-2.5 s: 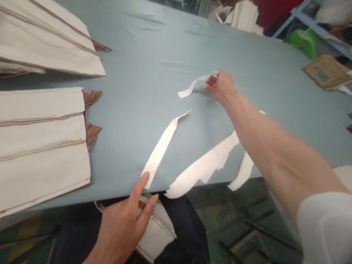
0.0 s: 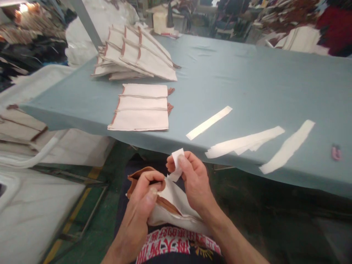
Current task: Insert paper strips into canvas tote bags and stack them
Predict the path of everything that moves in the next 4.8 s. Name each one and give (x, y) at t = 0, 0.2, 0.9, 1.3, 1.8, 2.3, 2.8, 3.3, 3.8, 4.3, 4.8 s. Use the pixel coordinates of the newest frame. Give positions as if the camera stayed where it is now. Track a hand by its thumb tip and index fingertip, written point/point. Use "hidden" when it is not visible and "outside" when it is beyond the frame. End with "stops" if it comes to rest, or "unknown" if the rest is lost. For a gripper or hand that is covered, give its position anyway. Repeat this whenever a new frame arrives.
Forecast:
white paper strip: (177, 165) (175, 180) (168, 209) (174, 191) (173, 193) (159, 191) (166, 199) (173, 192) (167, 192) (172, 190) (171, 191)
cream canvas tote bag with brown lining: (169, 204) (165, 210) (165, 207) (165, 211) (166, 218) (158, 211) (165, 217) (164, 215) (158, 212) (160, 206) (160, 206)
left hand: (159, 184)/(161, 186) (157, 200)/(149, 205) (151, 209)/(158, 210) (153, 196)/(156, 208) (162, 194)/(161, 205) (140, 190)/(134, 194) (159, 196)/(157, 187) (161, 191)/(156, 198) (154, 197)/(153, 194) (154, 193)/(148, 188) (149, 189)/(150, 207)
right hand: (175, 157)/(171, 168) (173, 170)/(173, 183) (174, 205)/(171, 213) (171, 188)/(172, 195) (165, 195)/(168, 203) (151, 189)/(162, 197) (152, 192)/(168, 203) (160, 185)/(165, 202) (164, 188)/(164, 196) (168, 188)/(167, 190) (173, 185)/(174, 198)

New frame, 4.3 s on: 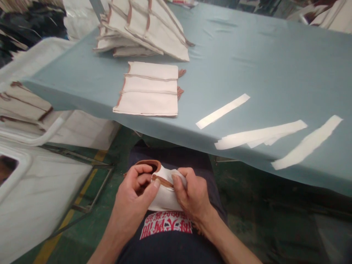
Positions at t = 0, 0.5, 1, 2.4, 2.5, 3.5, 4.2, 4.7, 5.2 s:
white paper strip: (178, 177) (179, 178) (175, 186) (173, 180) (173, 181) (174, 202) (176, 211) (161, 238) (164, 232)
cream canvas tote bag with brown lining: (164, 191) (165, 192) (161, 191) (158, 191) (158, 191) (166, 197) (163, 212) (157, 225) (163, 228)
left hand: (161, 179)/(154, 173) (157, 175)/(157, 192) (157, 172)/(156, 189) (155, 170)/(155, 186) (154, 170)/(155, 185) (161, 189)/(165, 198) (156, 183)/(160, 195) (136, 188)/(145, 203) (138, 184)/(155, 194)
right hand: (174, 174)/(172, 176) (182, 172)/(182, 186) (169, 179)/(172, 189) (162, 171)/(165, 176) (162, 171)/(166, 175) (163, 185)/(171, 189) (176, 162)/(174, 169) (145, 195)/(167, 189) (146, 191)/(168, 190)

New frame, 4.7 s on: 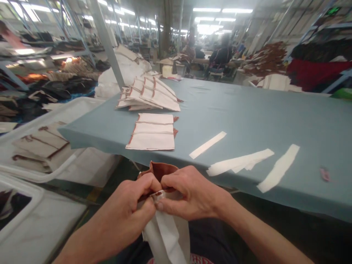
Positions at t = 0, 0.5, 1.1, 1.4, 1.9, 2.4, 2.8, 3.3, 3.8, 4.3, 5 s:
white paper strip: (169, 232) (170, 228) (174, 226) (177, 229) (178, 230) (170, 231) (168, 230) (172, 233) (172, 234) (189, 239) (185, 225)
cream canvas tote bag with brown lining: (166, 224) (170, 225) (180, 228) (176, 228) (176, 224) (171, 229) (173, 228) (173, 234) (171, 239) (169, 229) (174, 226)
left hand: (152, 197)/(158, 207) (153, 195)/(164, 200) (159, 202)/(169, 202) (157, 195)/(165, 205) (170, 199)/(156, 222) (162, 204)/(155, 226) (164, 203)/(154, 222) (166, 214)/(153, 226) (168, 215)/(154, 233) (191, 218)/(176, 241) (187, 205)/(166, 209)
right hand: (157, 202)/(172, 199) (158, 198)/(172, 200) (165, 199)/(172, 205) (177, 205)/(179, 212) (176, 209)/(182, 214) (169, 205)/(182, 212) (167, 198)/(178, 209) (162, 206)/(176, 211) (166, 201)/(172, 212) (187, 225)/(193, 219) (179, 200)/(187, 214)

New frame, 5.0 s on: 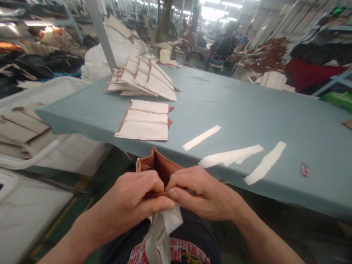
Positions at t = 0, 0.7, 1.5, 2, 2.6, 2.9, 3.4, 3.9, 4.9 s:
white paper strip: (172, 219) (196, 182) (176, 182) (182, 177) (183, 181) hidden hidden hidden hidden
cream canvas tote bag with brown lining: (159, 220) (159, 218) (166, 216) (173, 212) (176, 214) (175, 216) (164, 213) (160, 207) (165, 205)
left hand: (175, 198)/(153, 201) (149, 186)/(154, 194) (158, 183)/(159, 197) (164, 175)/(159, 191) (171, 184)/(163, 194) (162, 184)/(161, 199) (154, 180)/(151, 194) (136, 186)/(153, 189) unknown
right hand: (167, 193)/(175, 207) (185, 159)/(189, 171) (159, 191)/(170, 187) (169, 179)/(175, 181) (169, 182)/(179, 186) (169, 184)/(174, 189) (166, 183)/(165, 186) (158, 188)/(163, 189) (174, 188)/(172, 193)

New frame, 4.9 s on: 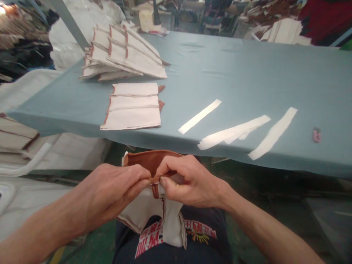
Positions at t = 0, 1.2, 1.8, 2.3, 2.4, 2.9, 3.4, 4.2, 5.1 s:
cream canvas tote bag with brown lining: (156, 203) (129, 231) (124, 253) (153, 213) (153, 214) (156, 211) (144, 215) (146, 222) (143, 218)
right hand: (165, 181)/(163, 187) (126, 218)/(156, 201) (140, 211)/(162, 216) (174, 157)/(185, 167) (171, 156)/(181, 166) (165, 155)/(174, 163) (157, 169)/(156, 169) (152, 177)/(156, 187) (138, 182)/(156, 184)

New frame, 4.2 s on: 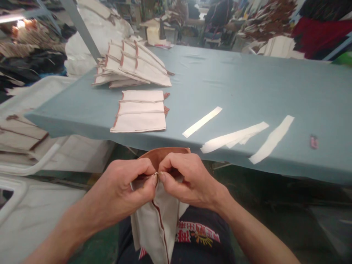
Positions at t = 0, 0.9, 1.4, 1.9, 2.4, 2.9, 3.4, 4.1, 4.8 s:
cream canvas tote bag with brown lining: (159, 210) (156, 208) (153, 199) (150, 201) (149, 211) (145, 204) (152, 210) (158, 199) (151, 194)
left hand: (152, 175)/(147, 189) (147, 172)/(140, 183) (145, 175)/(153, 186) unknown
right hand: (164, 172)/(168, 180) (151, 176)/(167, 178) (163, 176)/(176, 178) (151, 176)/(167, 182) (164, 185)/(169, 192) (171, 169)/(176, 177) (162, 164)/(167, 171) (171, 158)/(169, 160) (150, 174)/(162, 174)

